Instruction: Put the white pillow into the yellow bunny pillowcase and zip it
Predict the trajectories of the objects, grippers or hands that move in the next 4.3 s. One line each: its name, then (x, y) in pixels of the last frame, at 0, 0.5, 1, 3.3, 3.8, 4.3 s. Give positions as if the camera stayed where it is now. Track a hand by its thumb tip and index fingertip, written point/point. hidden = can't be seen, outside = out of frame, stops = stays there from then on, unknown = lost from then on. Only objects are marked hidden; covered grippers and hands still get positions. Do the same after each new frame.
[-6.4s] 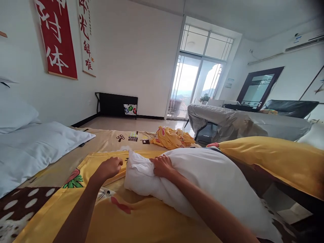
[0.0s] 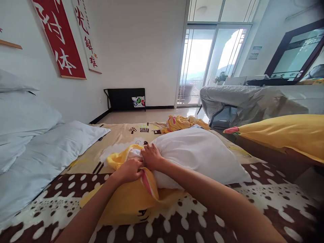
white pillow: (195, 154) (189, 159) hidden (204, 165) (201, 168) (200, 159)
yellow bunny pillowcase: (132, 192) (129, 198) (127, 202) (123, 188) (126, 196) hidden
left hand: (141, 171)/(141, 174) (141, 189)/(137, 186) (149, 184)/(139, 182) (166, 146)/(163, 147) (131, 153)/(129, 158) unknown
right hand: (144, 161)/(142, 152) (151, 184)/(150, 186) unknown

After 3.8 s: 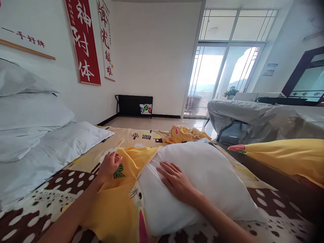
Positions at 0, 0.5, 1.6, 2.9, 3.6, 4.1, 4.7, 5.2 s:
white pillow: (195, 184) (194, 173) (185, 164) (182, 167) (187, 167) (191, 165) (179, 163) (181, 162)
yellow bunny pillowcase: (116, 199) hidden (128, 165) (123, 163) (128, 161) (138, 163) (134, 166) (135, 164)
right hand: (162, 185)/(156, 172) (170, 178)/(159, 166) (162, 164)/(155, 160) (158, 185)/(150, 174) (152, 166)/(151, 166) (158, 159)/(152, 156) (140, 152)/(138, 150) (142, 156)/(141, 161)

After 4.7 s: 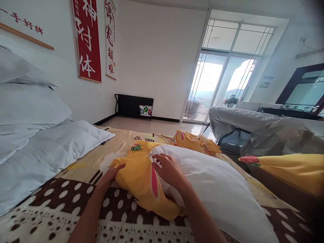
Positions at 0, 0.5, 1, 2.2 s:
white pillow: (205, 182) (210, 182) (216, 181) (216, 181)
yellow bunny pillowcase: (141, 177) (148, 180) (153, 179) (145, 176)
left hand: (126, 164)/(125, 164) (141, 164)/(138, 164) (143, 175)/(142, 174) unknown
right hand: (153, 163)/(150, 160) (157, 169)/(156, 175) (156, 181)/(156, 173) (146, 190)/(148, 185)

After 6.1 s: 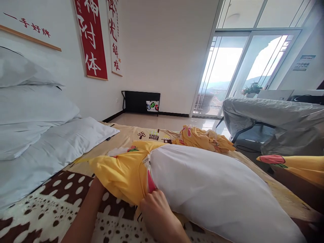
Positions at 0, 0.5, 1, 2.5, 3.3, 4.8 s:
yellow bunny pillowcase: (127, 175) (135, 182) (145, 181) (147, 181) (140, 179) (141, 175)
right hand: (149, 213)/(146, 217) (137, 186)/(139, 183) (146, 174)/(151, 183) (151, 170)/(151, 174) (145, 182)/(137, 182) (137, 206)/(134, 210)

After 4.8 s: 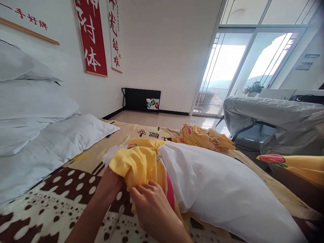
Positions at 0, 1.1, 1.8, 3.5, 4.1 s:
left hand: (132, 163)/(131, 157) (145, 188)/(146, 188) (130, 162)/(126, 163) (148, 184)/(146, 176) (142, 169)/(138, 177)
right hand: (138, 203)/(134, 207) (148, 171)/(149, 177) (135, 180)/(139, 183) (150, 170)/(149, 171) (141, 179)/(137, 180)

